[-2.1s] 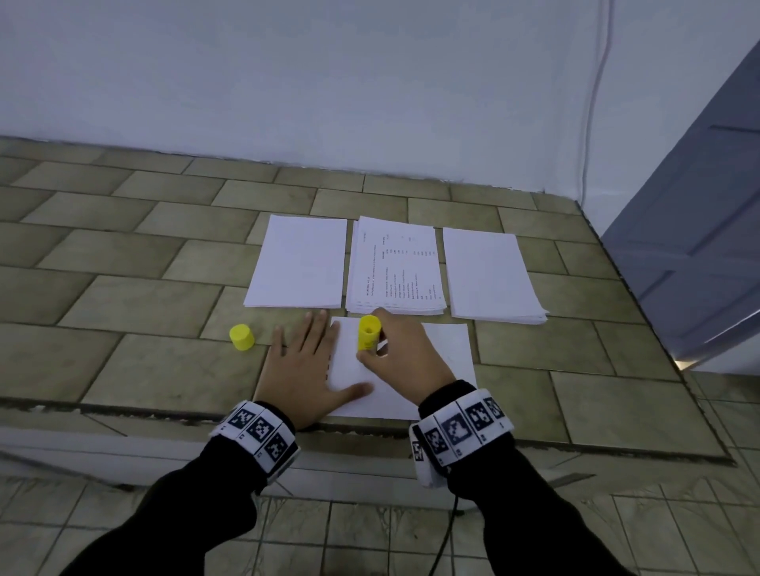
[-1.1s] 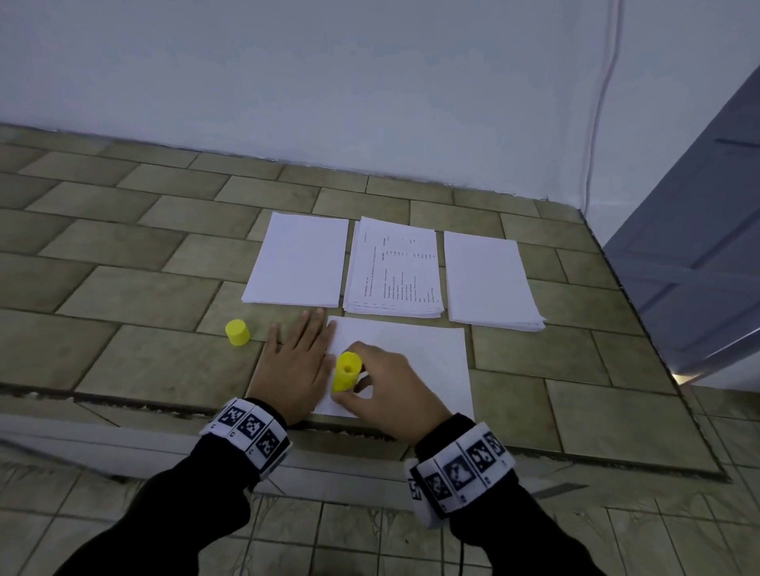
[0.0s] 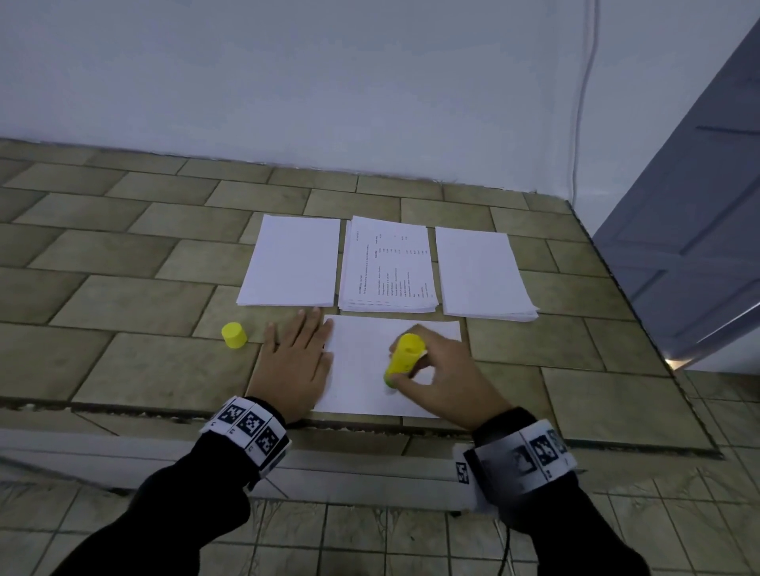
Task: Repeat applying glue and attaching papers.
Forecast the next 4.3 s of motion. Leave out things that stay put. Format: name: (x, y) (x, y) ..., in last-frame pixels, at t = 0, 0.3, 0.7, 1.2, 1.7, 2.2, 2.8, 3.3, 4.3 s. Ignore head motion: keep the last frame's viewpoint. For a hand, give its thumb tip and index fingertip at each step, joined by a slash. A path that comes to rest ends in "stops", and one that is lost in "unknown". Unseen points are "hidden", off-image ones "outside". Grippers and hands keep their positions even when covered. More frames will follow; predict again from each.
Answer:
yellow glue stick: (405, 359) (335, 366) (350, 307) (400, 368) (395, 305) (447, 364) (455, 307) (475, 334) (533, 318)
left hand: (327, 352)/(326, 326) (327, 356)/(326, 328) (327, 352)/(326, 329) (359, 376)/(327, 317) (358, 377)/(327, 315) (357, 376)/(325, 315) (358, 377)/(326, 315) (358, 379)/(325, 316) (345, 356)/(322, 315)
right hand: (394, 371)/(398, 364) (327, 382)/(334, 369) (344, 325)/(352, 313) (392, 382)/(398, 376) (395, 324)/(402, 311) (440, 383)/(439, 366) (449, 322)/(451, 312) (476, 337)/(481, 320) (463, 332)/(476, 345)

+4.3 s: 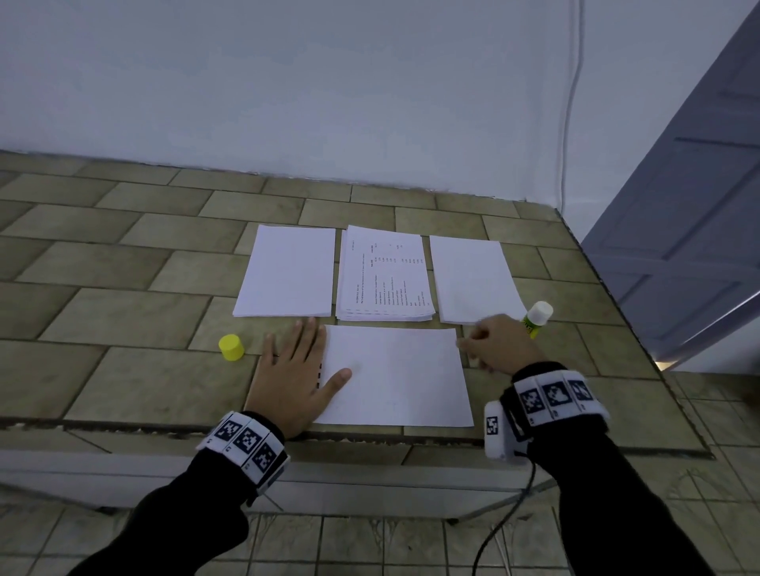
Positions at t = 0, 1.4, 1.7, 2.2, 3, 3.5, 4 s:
blank white punched sheet: (474, 278) (380, 349) (390, 340) (392, 368) (395, 371) stops
left hand: (346, 368)/(321, 326) (324, 339)/(327, 326) (327, 348)/(334, 331) (331, 367)/(338, 356) (338, 378)/(341, 359) (336, 379)/(340, 361) (334, 384)/(335, 350)
right hand: (461, 341)/(474, 354) (425, 384)/(416, 356) (453, 383)/(444, 341) (455, 387)/(449, 367) (459, 396)/(455, 376) stops

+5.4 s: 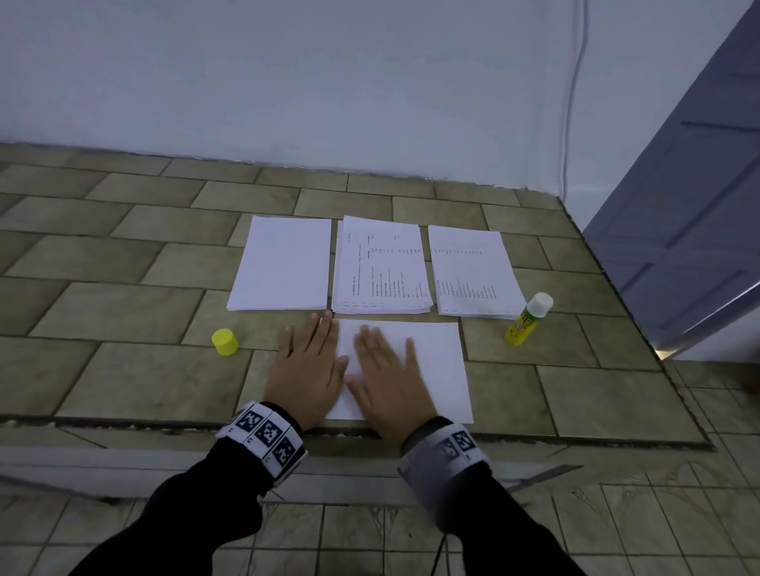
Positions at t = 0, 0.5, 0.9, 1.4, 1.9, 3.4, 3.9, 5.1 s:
yellow glue stick: (528, 319) (528, 319) (528, 319) (528, 319) (528, 319) hidden (527, 319) (478, 331)
blank white punched sheet: (392, 369) (392, 369) (392, 369) (392, 369) (396, 377) (380, 266) stops
blank white punched sheet: (284, 262) (284, 262) (284, 262) (284, 262) (284, 262) (284, 262) (285, 256) (386, 367)
left hand: (342, 357)/(331, 334) (342, 355)/(333, 320) (341, 355)/(331, 326) (346, 356)/(334, 320) (358, 366)/(338, 327) (341, 291)/(329, 270) (317, 298)/(291, 279) (341, 420)/(367, 381)
right hand: (349, 369)/(357, 341) (424, 355)/(448, 342) (384, 361)/(399, 323) (435, 347)/(436, 316) (454, 324)/(448, 326) (470, 264)/(474, 248) (508, 316)/(538, 305) (467, 322)/(475, 305)

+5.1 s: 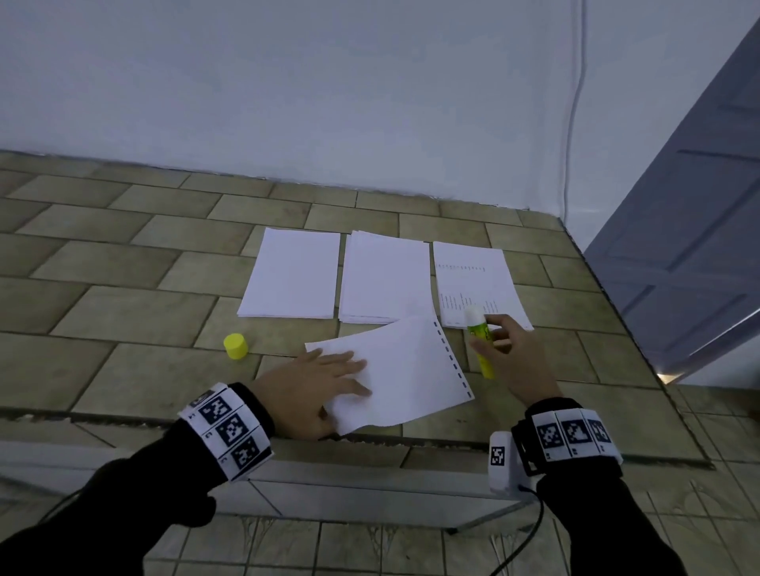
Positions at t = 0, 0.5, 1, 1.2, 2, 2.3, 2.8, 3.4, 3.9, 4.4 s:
yellow glue stick: (481, 342) (451, 338) (398, 321) (362, 318) (446, 327) (436, 329) (352, 353) (457, 354) (345, 392) (481, 399)
blank white punched sheet: (392, 373) (399, 387) (390, 388) stops
left hand: (346, 424)/(372, 388) (356, 401)/(334, 373) (354, 391)/(339, 339) (354, 391)/(334, 341) (351, 390)/(332, 339) (360, 401)/(331, 337) (363, 404)/(335, 339) (354, 390)/(335, 338) (335, 377)/(330, 355) (330, 376)/(329, 351)
right hand: (470, 333)/(478, 317) (444, 333)/(455, 328) (386, 339)/(402, 320) (353, 334)/(364, 312) (437, 343)/(447, 326) (423, 345)/(436, 331) (345, 368)/(353, 362) (447, 366)/(455, 368) (336, 406)/(344, 396) (467, 413)/(472, 399)

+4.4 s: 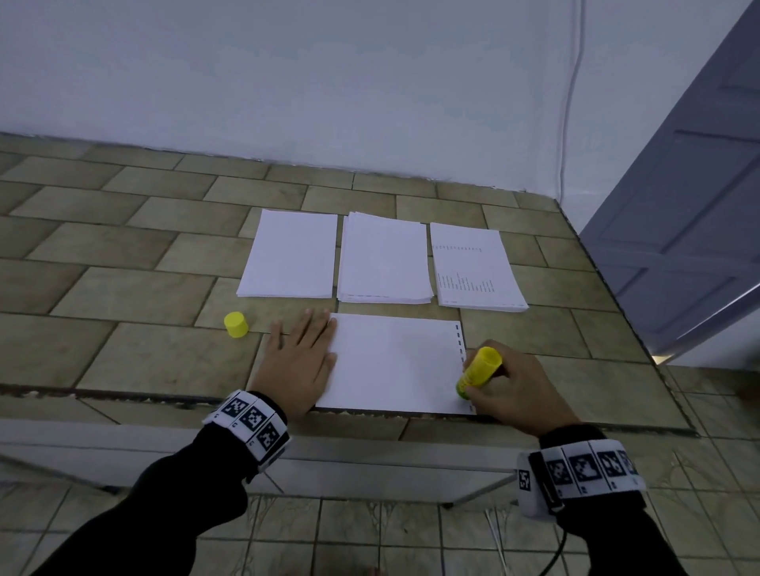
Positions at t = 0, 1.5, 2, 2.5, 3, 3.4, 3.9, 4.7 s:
yellow glue stick: (477, 372) (396, 356) (400, 315) (444, 345) (457, 327) (467, 307) (525, 306) (534, 306)
left hand: (330, 354)/(329, 331) (360, 377)/(334, 317) (361, 375)/(334, 317) (361, 376)/(332, 318) (362, 376)/(335, 318) (361, 378)/(333, 318) (355, 363)/(331, 320) (344, 363)/(332, 316)
right hand: (465, 386)/(469, 373) (388, 377)/(394, 366) (394, 335)/(402, 324) (435, 367)/(435, 345) (449, 348)/(452, 336) (452, 322)/(461, 294) (518, 313)/(534, 302) (455, 288)/(469, 280)

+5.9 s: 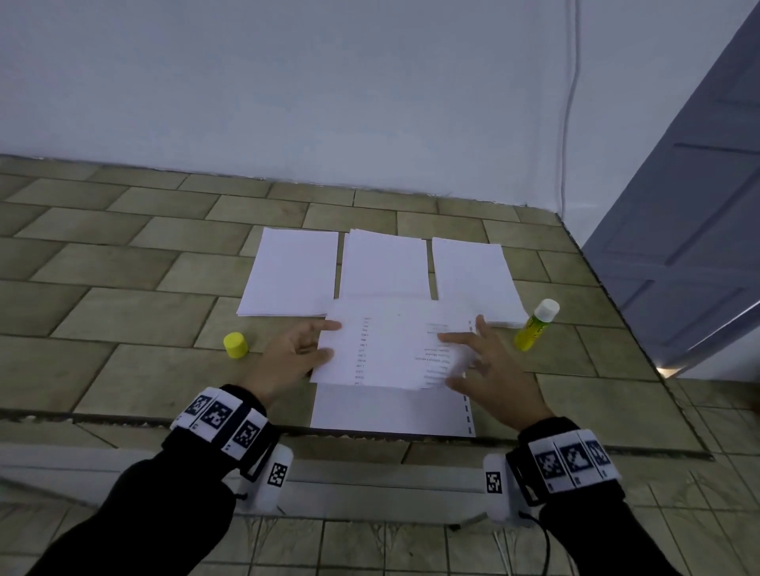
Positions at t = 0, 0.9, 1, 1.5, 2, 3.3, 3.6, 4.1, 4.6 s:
printed white punched sheet: (394, 343) (399, 372) (397, 373) (394, 380) stops
left hand: (329, 350)/(339, 329) (334, 363)/(338, 361) (333, 365)/(338, 362) (332, 375)/(336, 368) (334, 379)/(337, 370) (348, 369)/(338, 346) (345, 373)/(337, 347) (345, 376)/(335, 355) (349, 373)/(338, 337)
right hand: (445, 383)/(436, 344) (456, 383)/(457, 359) (456, 384)/(457, 363) (453, 393)/(452, 370) (453, 394)/(452, 372) (352, 378)/(363, 345) (390, 372)/(401, 336) (356, 381)/(360, 344) (438, 364)/(453, 336)

